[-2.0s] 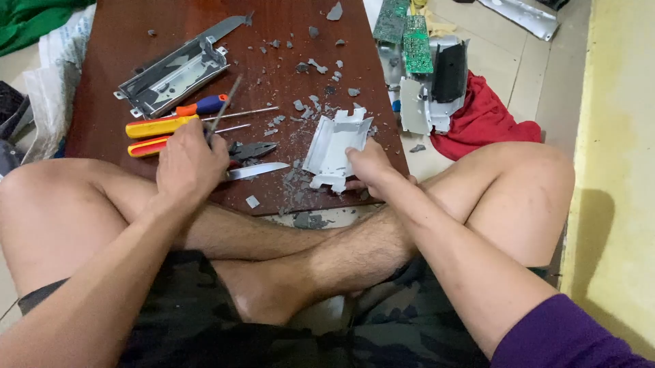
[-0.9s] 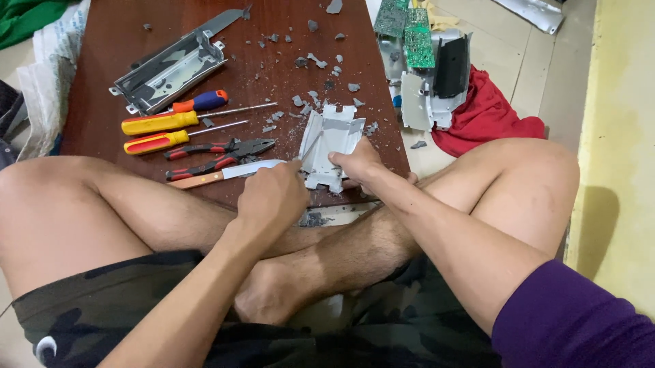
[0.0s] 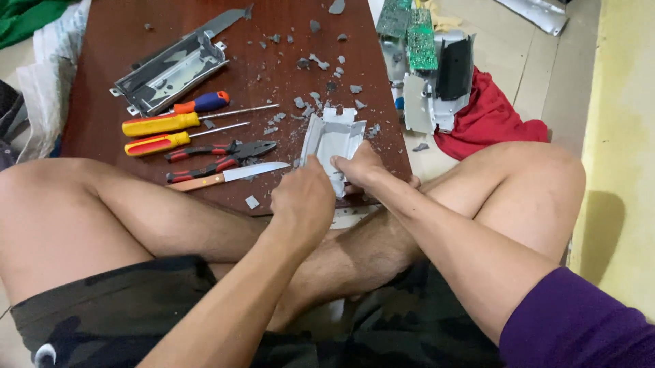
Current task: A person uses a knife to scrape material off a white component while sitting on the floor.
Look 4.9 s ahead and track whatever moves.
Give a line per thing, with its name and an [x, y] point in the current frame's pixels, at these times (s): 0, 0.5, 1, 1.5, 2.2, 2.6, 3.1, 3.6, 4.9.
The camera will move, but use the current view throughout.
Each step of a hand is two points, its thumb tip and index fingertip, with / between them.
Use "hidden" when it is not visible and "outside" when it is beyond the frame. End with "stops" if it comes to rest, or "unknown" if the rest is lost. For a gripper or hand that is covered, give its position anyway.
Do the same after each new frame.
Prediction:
left hand: [315, 184]/[309, 179] [318, 196]/[308, 185] [316, 194]/[311, 182] [315, 190]/[309, 179] [310, 189]/[310, 166] [315, 193]/[311, 171] [313, 194]/[307, 173] [307, 188]/[302, 169] [329, 171]/[314, 165]

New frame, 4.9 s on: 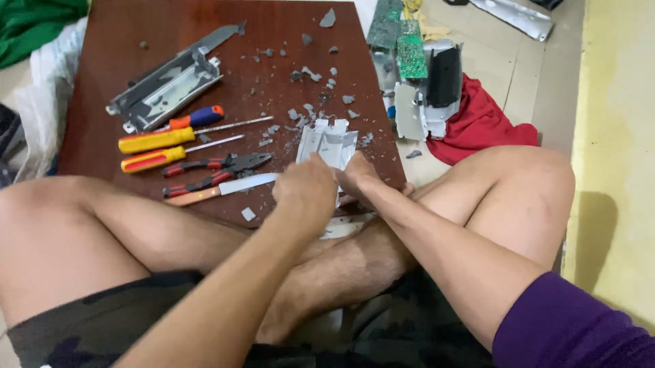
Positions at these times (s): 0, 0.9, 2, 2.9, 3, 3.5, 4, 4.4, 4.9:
thin metal scraping knife: [317, 151] [323, 165] [318, 156] [313, 153] [325, 164] [319, 164] [314, 161] [325, 161] [329, 161]
left hand: [324, 174]/[309, 168] [325, 194]/[315, 181] [328, 177]/[311, 172] [316, 179]/[304, 167] [323, 197]/[316, 177] [325, 196]/[313, 177] [326, 175]/[310, 178] [324, 193]/[317, 169] [328, 196]/[320, 173]

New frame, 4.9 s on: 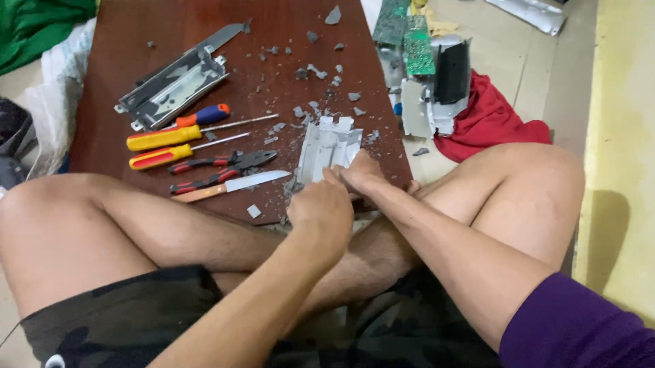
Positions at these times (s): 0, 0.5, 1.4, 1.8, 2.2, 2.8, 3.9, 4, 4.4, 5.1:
thin metal scraping knife: [331, 164] [323, 162] [325, 160] [327, 163] [331, 163] [327, 155] [332, 152] [327, 153] [322, 155] [320, 152]
left hand: [329, 198]/[321, 176] [326, 196]/[314, 175] [336, 182]/[319, 176] [327, 194]/[315, 182] [325, 200]/[322, 173] [327, 175]/[322, 178] [334, 179]/[326, 179] [325, 179]/[321, 184] stops
right hand: [340, 167]/[357, 161] [333, 167]/[353, 164] [328, 173]/[350, 165] [330, 171]/[354, 164] [331, 171]/[352, 164] [335, 170]/[349, 166] [338, 170]/[351, 166] [338, 172]/[351, 167] [331, 176]/[349, 169] [325, 177]/[345, 169]

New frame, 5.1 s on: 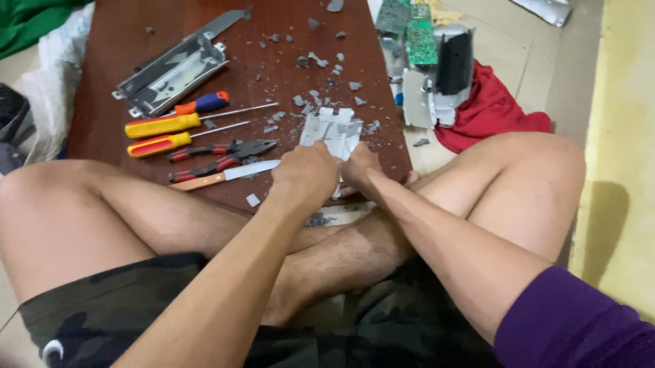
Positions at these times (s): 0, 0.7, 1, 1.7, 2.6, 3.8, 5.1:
thin metal scraping knife: [322, 139] [322, 144] [324, 145] [334, 157] [329, 149] [331, 153] [341, 159]
left hand: [327, 161]/[313, 162] [329, 167]/[314, 158] [324, 171]/[316, 160] [333, 207]/[325, 158] [331, 166]/[323, 166] [334, 179]/[322, 157] [335, 191]/[334, 176]

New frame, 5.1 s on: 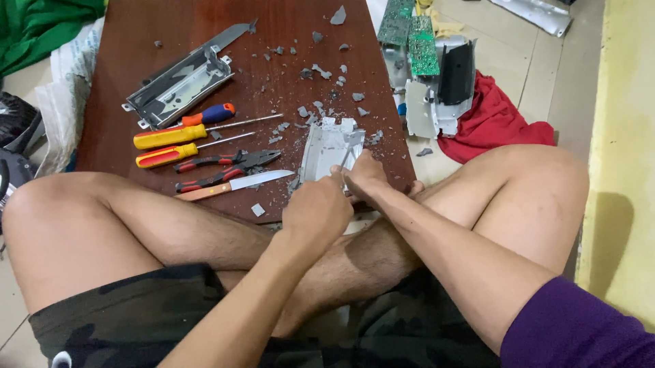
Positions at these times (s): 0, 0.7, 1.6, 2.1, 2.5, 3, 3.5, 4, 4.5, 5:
white metal casing: [332, 157] [335, 157] [298, 187] [322, 169] [320, 170] [330, 172] [329, 171] [335, 167] [331, 170] [328, 175]
thin metal scraping knife: [342, 166] [350, 154] [343, 168] [338, 177] [334, 173] [343, 180] [350, 174] [353, 167] [345, 174] [342, 176]
left hand: [336, 198]/[335, 183] [356, 185]/[343, 172] [341, 165]/[339, 158] [329, 215]/[333, 197] [334, 204]/[330, 184] [331, 216]/[336, 188] [359, 206]/[349, 196] [355, 195]/[348, 192] [360, 213]/[337, 198] [356, 217]/[335, 193]
right hand: [332, 168]/[357, 161] [352, 172]/[361, 166] [356, 180]/[366, 184] [314, 189]/[343, 182] [338, 187]/[352, 178] [343, 187]/[360, 186] [344, 188]/[357, 187] [340, 190]/[353, 185] [346, 194]/[357, 187] [344, 195]/[354, 189]

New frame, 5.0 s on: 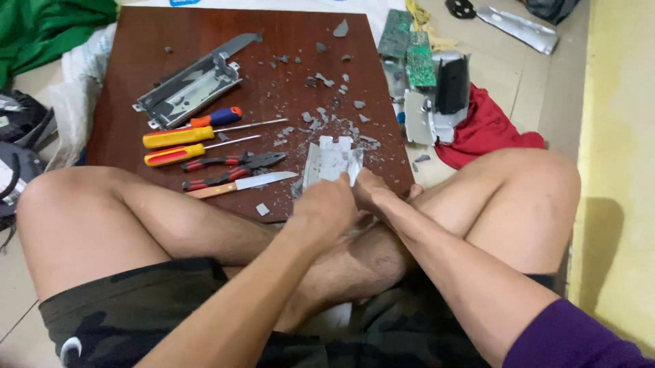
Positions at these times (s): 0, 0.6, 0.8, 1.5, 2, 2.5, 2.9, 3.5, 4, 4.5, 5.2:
thin metal scraping knife: [346, 171] [349, 171] [350, 170] [349, 165] [360, 165] [342, 173] [326, 181] [329, 184] [329, 185] [329, 187] [333, 176]
left hand: [359, 210]/[338, 187] [351, 206]/[341, 188] [353, 205]/[343, 189] [352, 204]/[342, 180] [366, 207]/[352, 176] [344, 186]/[339, 177] [319, 211]/[317, 192] [322, 213]/[324, 194] [324, 216]/[322, 194] [330, 233]/[320, 200] [330, 206]/[323, 192]
right hand: [347, 191]/[356, 185] [348, 186]/[355, 182] [348, 186]/[354, 182] [360, 180]/[360, 183] [368, 176]/[365, 181] [344, 177]/[357, 193] [349, 163]/[360, 139] [364, 132]/[365, 135] [356, 151]/[362, 153] [346, 175]/[353, 156] [341, 169]/[352, 156]

